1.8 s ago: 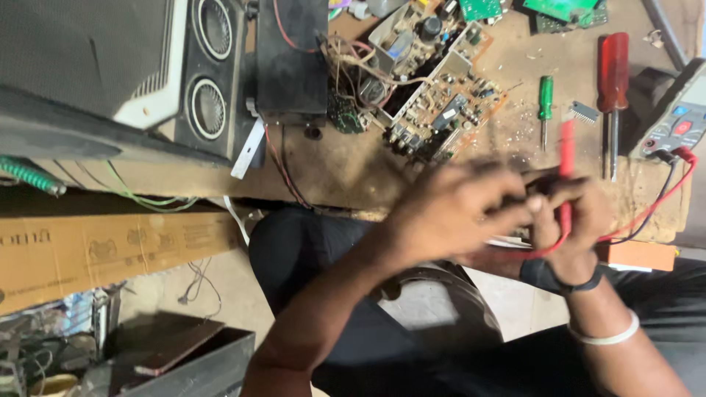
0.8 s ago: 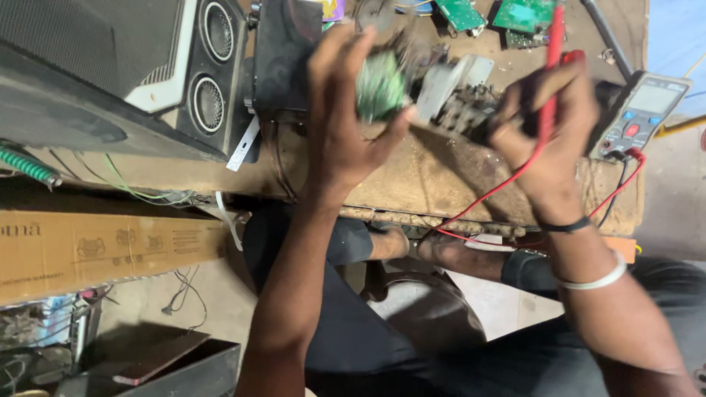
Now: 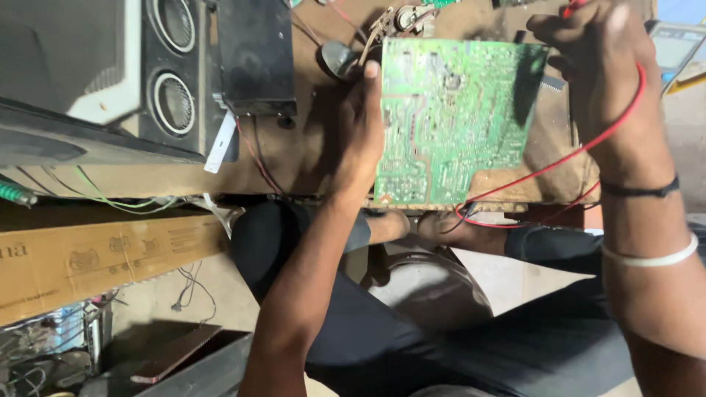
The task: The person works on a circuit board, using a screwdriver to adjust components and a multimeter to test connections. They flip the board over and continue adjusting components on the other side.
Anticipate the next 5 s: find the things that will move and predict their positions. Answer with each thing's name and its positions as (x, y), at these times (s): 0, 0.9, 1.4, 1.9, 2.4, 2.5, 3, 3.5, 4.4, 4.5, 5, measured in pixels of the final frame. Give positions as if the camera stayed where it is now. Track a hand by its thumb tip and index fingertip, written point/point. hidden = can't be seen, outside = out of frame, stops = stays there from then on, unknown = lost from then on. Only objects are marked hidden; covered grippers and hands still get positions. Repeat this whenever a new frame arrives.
large green circuit board: (456, 119) (448, 107) (448, 107) (448, 107) (448, 107) (448, 107) (448, 107) (450, 103) (465, 111) (466, 106) (459, 107)
red multimeter probe: (574, 7) (525, 146) (524, 144) (524, 147) (527, 148) (528, 148) (515, 146) (522, 126) (559, 123) (559, 126) (519, 158)
black multimeter probe: hidden hidden hidden hidden (502, 234) (489, 226) (477, 168) (434, 140) (387, 115) stops
left hand: (372, 72)/(396, 76) (367, 95)/(357, 94) (454, 227)/(462, 201) (473, 226)/(467, 217) (498, 272)/(524, 259) (509, 272)/(533, 267) (471, 199)/(483, 189) (454, 145)/(457, 129) (410, 109)/(411, 100) stops
right hand: (629, 25)/(574, 23) (507, 131)/(510, 121) (502, 127)/(507, 120) (505, 131)/(507, 124) (509, 130)/(510, 126) (509, 130)/(512, 121) (495, 150)/(498, 133) (462, 148)/(502, 116) (497, 131)/(555, 97) (509, 133)/(555, 100) (495, 134)/(501, 118)

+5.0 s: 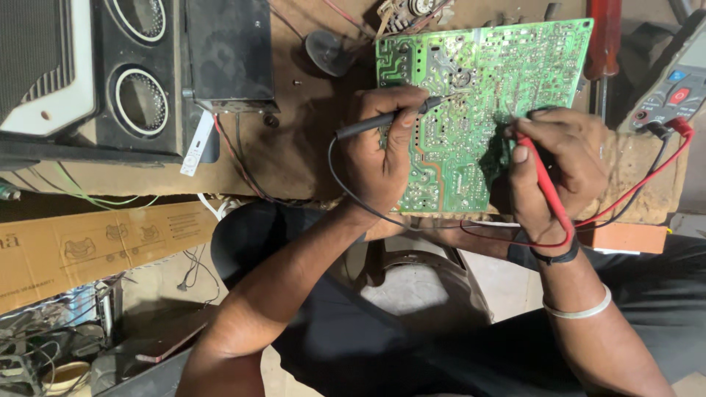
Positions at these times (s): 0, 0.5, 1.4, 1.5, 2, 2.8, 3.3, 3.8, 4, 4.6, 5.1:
red multimeter probe: (541, 174) (528, 184) (523, 185) (530, 183) (523, 183) (506, 188) (507, 165) (535, 152) (525, 162) (529, 187) (529, 187)
black multimeter probe: (386, 118) (384, 118) (382, 119) (384, 119) (381, 118) (348, 120) (355, 94) (365, 76) (346, 59) hidden hidden
left hand: (410, 108)/(416, 99) (410, 109)/(411, 102) (410, 109)/(409, 103) (410, 108)/(411, 102) (409, 108)/(410, 100) (382, 105)/(383, 96) (385, 85)/(380, 75) (395, 54)/(400, 31) (366, 36)/(367, 11) (385, 46)/outside (375, 58)/outside
right hand: (514, 145)/(523, 124) (488, 154)/(504, 147) (486, 150)/(501, 148) (489, 152)/(503, 145) (487, 151)/(500, 146) (480, 178)/(477, 157) (483, 142)/(489, 133) (518, 123)/(537, 99) (519, 113)/(544, 104) outside (669, 222)/outside

